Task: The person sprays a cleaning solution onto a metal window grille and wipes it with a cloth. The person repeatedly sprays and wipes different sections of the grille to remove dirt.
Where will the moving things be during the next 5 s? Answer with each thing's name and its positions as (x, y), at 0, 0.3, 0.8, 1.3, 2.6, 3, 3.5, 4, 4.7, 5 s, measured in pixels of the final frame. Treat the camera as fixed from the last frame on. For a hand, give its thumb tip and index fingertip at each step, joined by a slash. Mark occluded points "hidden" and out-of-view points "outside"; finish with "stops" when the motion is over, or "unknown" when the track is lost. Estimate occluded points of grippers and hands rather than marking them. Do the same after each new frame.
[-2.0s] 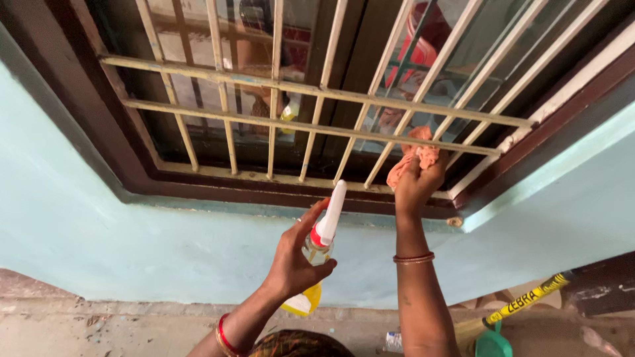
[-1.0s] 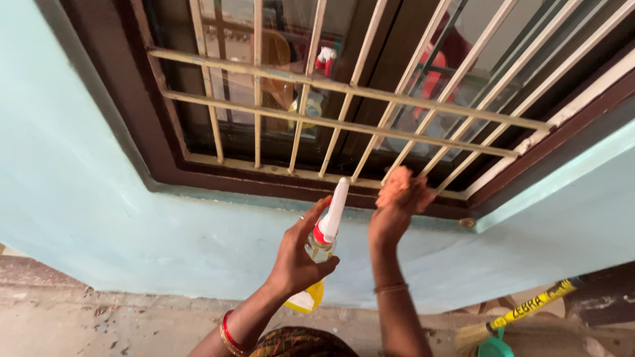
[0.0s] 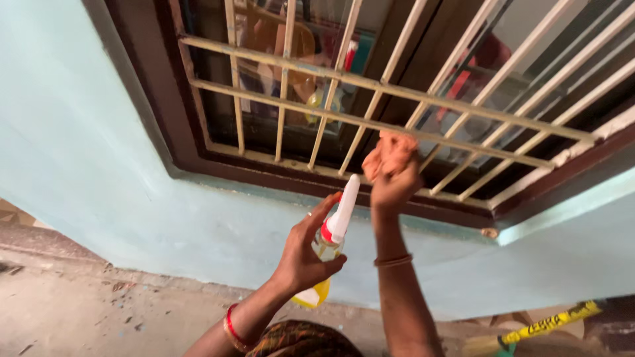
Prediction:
spray bottle with yellow liquid: (326, 246) (326, 244) (323, 247) (327, 245) (302, 253) (289, 250) (284, 252) (285, 249) (277, 244) (268, 249)
orange cloth: (391, 156) (379, 168) (380, 171) (388, 155) (354, 158) (339, 174) (330, 142) (334, 130) (330, 147) (327, 157)
left hand: (341, 259)/(336, 195) (340, 257)/(333, 193) (338, 260)/(330, 196) (339, 259)/(336, 193) (318, 263)/(305, 199) (307, 260)/(289, 196) (303, 262)/(282, 200) (304, 260)/(285, 196) (299, 253)/(275, 190) (289, 255)/(263, 193)
right hand: (390, 163)/(402, 149) (376, 171)/(379, 164) (377, 177)/(382, 170) (385, 161)/(386, 160) (352, 153)/(356, 147) (339, 169)/(335, 171) (327, 142)/(325, 131) (333, 128)/(338, 121) (325, 142)/(324, 135) (321, 145)/(319, 137)

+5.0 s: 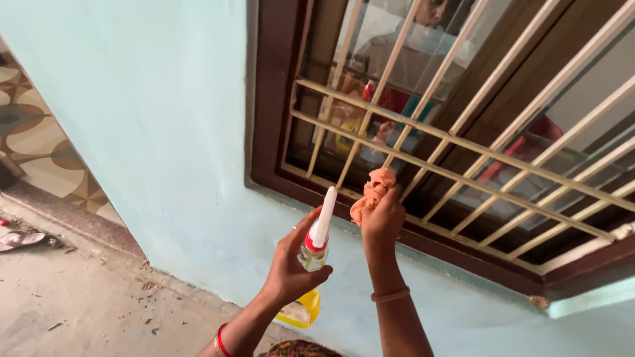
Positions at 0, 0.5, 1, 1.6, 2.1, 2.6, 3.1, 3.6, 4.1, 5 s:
spray bottle with yellow liquid: (313, 257) (312, 251) (308, 253) (313, 256) (311, 255) (303, 260) (299, 263) (298, 256) (295, 256) (296, 250)
orange cloth: (375, 191) (357, 178) (359, 169) (341, 164) (360, 165) (349, 164) (349, 163) (350, 161) (340, 163) (327, 133)
left hand: (329, 268)/(321, 206) (328, 263)/(319, 202) (323, 267)/(313, 204) (329, 269)/(319, 206) (328, 267)/(319, 205) (320, 272)/(305, 208) (317, 274)/(300, 212) (316, 268)/(298, 205) (313, 267)/(295, 205) (313, 261)/(294, 200)
right hand: (372, 179)/(372, 172) (349, 191)/(356, 170) (353, 178)/(355, 157) (347, 174)/(344, 155) (352, 171)/(360, 152) (340, 165)/(345, 158) (344, 162)/(346, 167) (346, 162)/(346, 159) (329, 164)/(330, 169) (325, 134)/(325, 134)

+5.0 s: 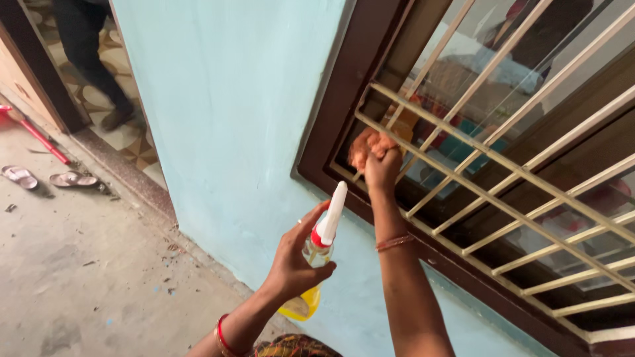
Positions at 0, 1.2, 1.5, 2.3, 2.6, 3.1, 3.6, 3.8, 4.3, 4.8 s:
spray bottle with yellow liquid: (317, 251) (316, 244) (313, 244) (303, 241) (303, 247) (309, 246) stops
orange cloth: (370, 148) (368, 147) (360, 164) (340, 157) (349, 155) (337, 157) (338, 161) (331, 166) (366, 160) (377, 167)
left hand: (331, 266)/(328, 203) (330, 260)/(326, 196) (328, 259)/(323, 195) (320, 257)/(309, 191) (321, 263)/(311, 197) (326, 260)/(317, 195) stops
right hand: (368, 148)/(369, 148) (365, 150)/(363, 153) (352, 177)/(353, 173) (325, 168)/(328, 160) (341, 158)/(337, 155) (325, 163)/(326, 161) (328, 154)/(333, 158) (321, 172)/(324, 172) (353, 169)/(366, 148) (373, 161)/(367, 161)

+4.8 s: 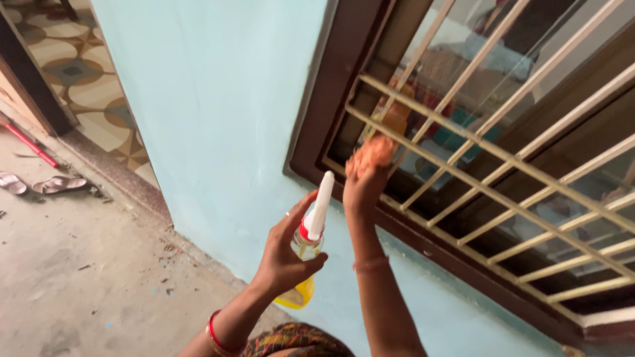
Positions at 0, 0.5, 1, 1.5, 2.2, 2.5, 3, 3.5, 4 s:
spray bottle with yellow liquid: (308, 243) (308, 243) (315, 247) (350, 248) (349, 261) (346, 260) (351, 265) (353, 271) (361, 274)
orange cloth: (371, 156) (366, 176) (392, 170) (422, 201) (406, 207) (465, 200) (423, 211) (489, 221) (471, 221)
left hand: (323, 258)/(315, 191) (326, 260)/(319, 192) (331, 265)/(328, 196) (361, 269)/(367, 204) (361, 281)/(369, 214) (357, 281)/(365, 215) (362, 287)/(373, 221) (364, 294)/(379, 227) (371, 297)/(387, 230)
right hand: (367, 150)/(360, 150) (356, 180)/(358, 169) (373, 174)/(387, 159) (405, 212)/(425, 200) (394, 207)/(404, 202) (440, 185)/(465, 184) (408, 209)/(415, 209) (466, 199)/(495, 205) (465, 210)/(463, 211)

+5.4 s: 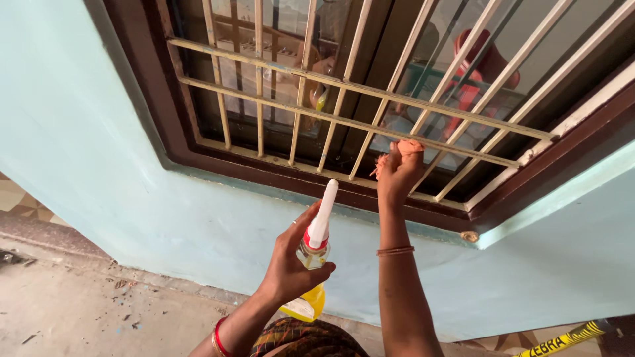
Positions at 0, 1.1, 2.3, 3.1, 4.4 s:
spray bottle with yellow liquid: (314, 253) (322, 266) (328, 260) (327, 262) (334, 266)
orange cloth: (402, 153) (385, 162) (403, 178) (456, 193) (446, 173)
left hand: (332, 267)/(320, 201) (339, 282)/(331, 216) (345, 277)/(339, 212) (344, 277)/(339, 213) (350, 284)/(346, 217)
right hand: (393, 144)/(396, 144) (381, 149)/(383, 151) (404, 172)/(404, 167) (460, 183)/(466, 174) (441, 162)/(439, 168)

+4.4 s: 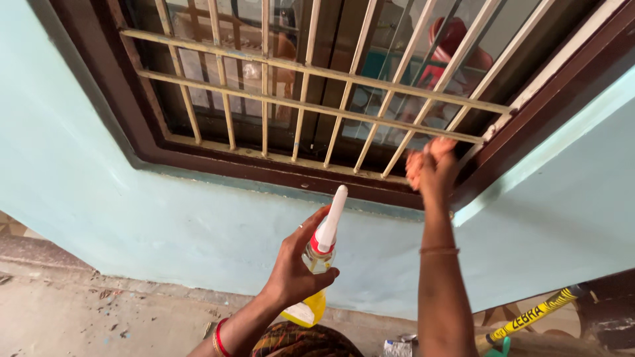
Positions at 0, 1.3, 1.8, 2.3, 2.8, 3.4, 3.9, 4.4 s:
spray bottle with yellow liquid: (319, 256) (309, 252) (317, 249) (297, 249) (287, 254) (221, 244) (186, 240) (192, 228)
orange cloth: (429, 159) (455, 162) (361, 176) (436, 188) (266, 166) (320, 173) (209, 163) (325, 172)
left hand: (336, 273)/(329, 207) (328, 269)/(319, 203) (335, 264)/(325, 200) (315, 263)/(298, 202) (306, 267)/(289, 207) (246, 253)/(210, 198) (212, 249)/(175, 193) (213, 241)/(193, 181)
right hand: (424, 148)/(422, 154) (455, 179)/(453, 161) (358, 197)/(356, 171) (430, 198)/(429, 184) (270, 176)/(266, 169) (330, 180)/(324, 172) (213, 160)/(211, 155) (333, 185)/(324, 167)

